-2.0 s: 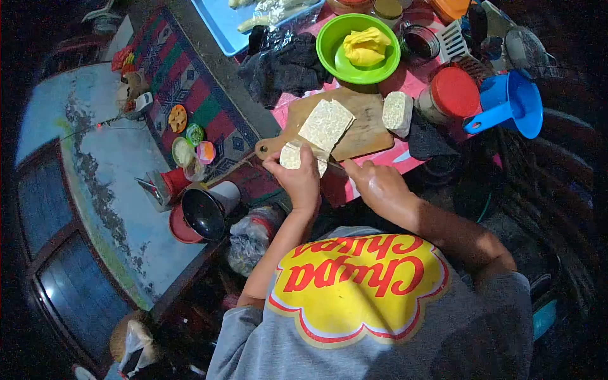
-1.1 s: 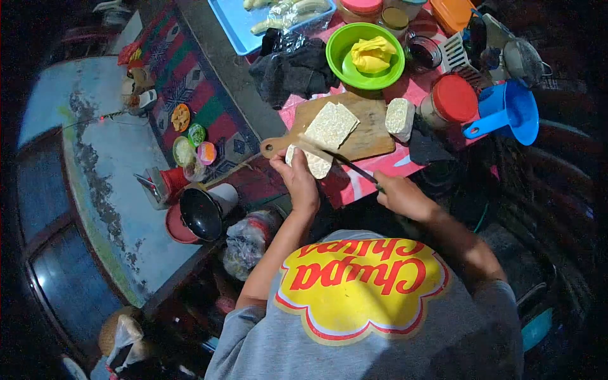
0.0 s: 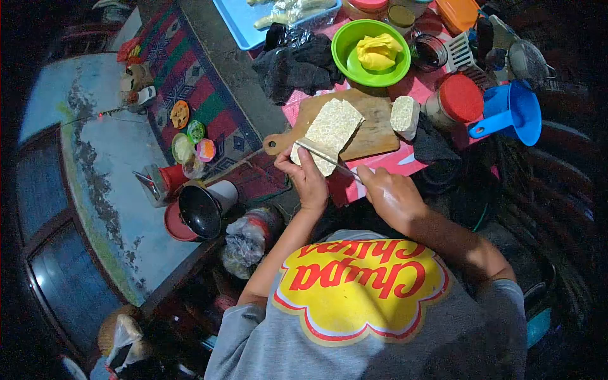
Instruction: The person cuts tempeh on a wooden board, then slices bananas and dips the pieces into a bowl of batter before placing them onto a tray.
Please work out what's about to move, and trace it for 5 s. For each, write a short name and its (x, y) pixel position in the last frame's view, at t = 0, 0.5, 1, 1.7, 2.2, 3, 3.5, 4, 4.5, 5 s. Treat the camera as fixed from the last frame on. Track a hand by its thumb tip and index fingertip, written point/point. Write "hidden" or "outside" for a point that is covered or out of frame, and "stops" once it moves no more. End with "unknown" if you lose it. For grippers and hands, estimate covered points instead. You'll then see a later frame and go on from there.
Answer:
black-handled kitchen knife: (337, 164) (334, 159) (334, 160) (348, 165) (349, 162) (336, 168) (335, 164) (335, 163) (334, 162) (349, 170)
left hand: (301, 150)/(291, 149) (300, 148)/(292, 148) (315, 142)/(297, 147) (311, 140)/(293, 145) (300, 150)/(292, 149) (299, 151)/(292, 151) (299, 151)/(292, 150) (314, 144)/(293, 147) (312, 144)/(293, 147) (307, 143)/(292, 147)
right hand: (372, 185)/(368, 173) (366, 179)/(362, 166) (365, 178)/(361, 166) (381, 183)/(375, 173) (379, 199)/(382, 183) (370, 190)/(367, 179) (367, 185)/(364, 175) (365, 184)/(363, 174) (361, 179)/(357, 166) (380, 190)/(374, 177)

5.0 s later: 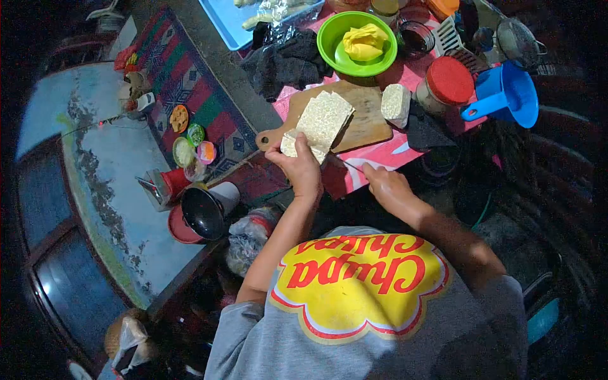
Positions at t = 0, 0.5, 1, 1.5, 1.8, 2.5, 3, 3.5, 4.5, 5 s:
black-handled kitchen knife: (342, 161) (333, 159) (325, 162) (324, 160) (323, 158) (325, 161) (326, 153) (343, 161) (318, 160) (320, 163)
left hand: (297, 136)/(283, 141) (286, 145)/(282, 146) (287, 146)/(285, 146) (286, 146)/(284, 147) (288, 142)/(284, 145) (300, 138)/(283, 143) (301, 138)/(283, 143) (284, 148)/(283, 146) (285, 148)/(285, 148) (288, 143)/(284, 145)
right hand: (374, 180)/(367, 167) (363, 187)/(363, 173) (356, 187)/(355, 174) (355, 180)/(350, 166) (350, 175)/(347, 165) (350, 174)/(348, 168) (350, 171)/(345, 159) (367, 195)/(362, 175) (349, 183)/(347, 173) (347, 181)/(346, 174)

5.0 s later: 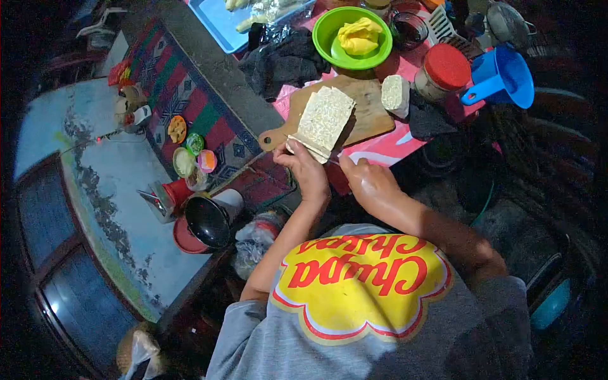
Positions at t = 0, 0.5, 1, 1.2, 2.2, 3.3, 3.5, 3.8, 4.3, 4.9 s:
left hand: (292, 139)/(288, 142) (304, 134)/(287, 140) (307, 136)/(290, 139) (302, 135)/(288, 141) (289, 148)/(287, 145) (290, 146)/(291, 145) (290, 146)/(292, 145) (287, 146)/(290, 145) (307, 138)/(290, 139) (306, 140)/(289, 140)
right hand: (354, 174)/(352, 167) (353, 174)/(352, 166) (351, 168)/(349, 161) (355, 168)/(352, 162) (365, 193)/(361, 179) (356, 180)/(354, 170) (359, 183)/(357, 174) (354, 179)/(351, 167) (354, 177)/(351, 165) (353, 173)/(351, 167)

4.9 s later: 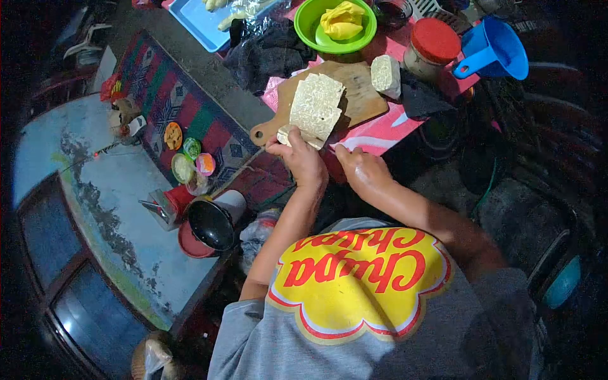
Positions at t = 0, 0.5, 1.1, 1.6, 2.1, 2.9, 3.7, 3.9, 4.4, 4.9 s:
black-handled kitchen knife: (323, 143) (326, 145) (330, 143) (321, 156) (316, 150) (317, 152) (323, 157) (321, 155) (323, 154) (323, 150)
left hand: (296, 129)/(280, 132) (291, 128)/(278, 133) (268, 137)/(286, 125) (270, 138)/(286, 126) (272, 136)/(292, 128) (272, 137)/(282, 120) (292, 127)/(271, 120) (290, 128)/(269, 119) (293, 129)/(281, 117) (293, 131)/(269, 124)
right hand: (348, 160)/(346, 153) (354, 164)/(350, 153) (362, 175)/(362, 160) (358, 185)/(355, 167) (352, 169)/(348, 158) (349, 171)/(345, 162) (350, 173)/(346, 162) (346, 170)/(341, 155) (347, 166)/(347, 159) (349, 163)/(344, 150)

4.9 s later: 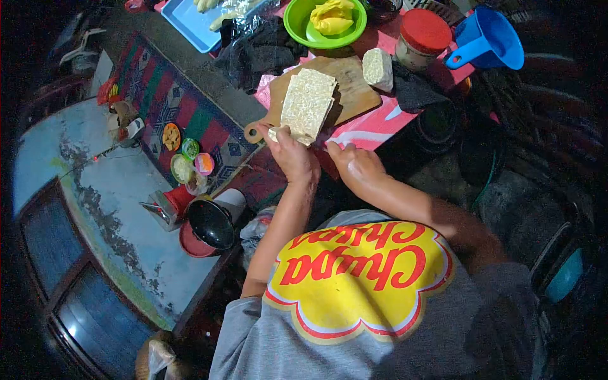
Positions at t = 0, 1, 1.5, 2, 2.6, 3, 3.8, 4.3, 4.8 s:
black-handled kitchen knife: (316, 145) (317, 142) (350, 157) (347, 79) (336, 81) (346, 91) (319, 97) (288, 102) (251, 307)
tempeh block: (290, 135) (287, 135) (273, 136) (290, 126) hidden hidden hidden hidden hidden
stack of tempeh slices: (309, 100) (309, 100) (309, 100) (309, 99) (306, 104) (315, 95) (311, 92) (267, 142) (262, 329)
left hand: (285, 128)/(261, 121) (277, 128)/(270, 120) (271, 125)/(253, 123) (273, 106)/(258, 89) (298, 147)/(277, 107) (304, 106)/(263, 81) (312, 101)/(284, 85) (275, 156)/(243, 155) (262, 320)/(270, 321)
right hand: (342, 157)/(337, 145) (338, 152)/(336, 147) (385, 176)/(383, 163) (354, 114)/(363, 93) (317, 124)/(327, 105) (322, 115)/(331, 97) (297, 123)/(310, 111) (290, 138)/(288, 118) (262, 313)/(255, 305)

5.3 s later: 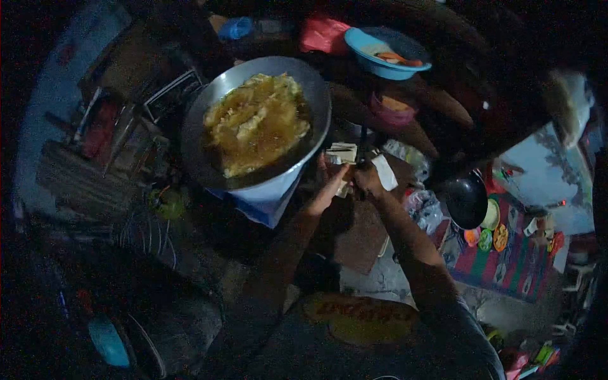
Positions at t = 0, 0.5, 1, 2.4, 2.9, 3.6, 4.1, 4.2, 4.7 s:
black-handled kitchen knife: (363, 152) (379, 162) (450, 347) outside outside (534, 371) outside outside (521, 374)
stack of tempeh slices: (340, 158) (336, 153) (375, 184) hidden hidden hidden hidden hidden hidden
clear plastic wrap: hidden hidden hidden outside outside (527, 361) (523, 373) (514, 369) (503, 361)
left hand: (349, 166)/(324, 150) (348, 183)/(333, 157) (409, 203)/(401, 180) outside outside (533, 363)/(534, 364) (527, 374)/(528, 374) (520, 372)/(519, 373) (509, 368)/(508, 368)
right hand: (353, 166)/(352, 161) (376, 187)/(381, 177) (443, 349)/(455, 348) outside outside (534, 367)/(534, 366) (528, 376)/(527, 378) (527, 375)/(526, 376) (526, 366)/(524, 368)

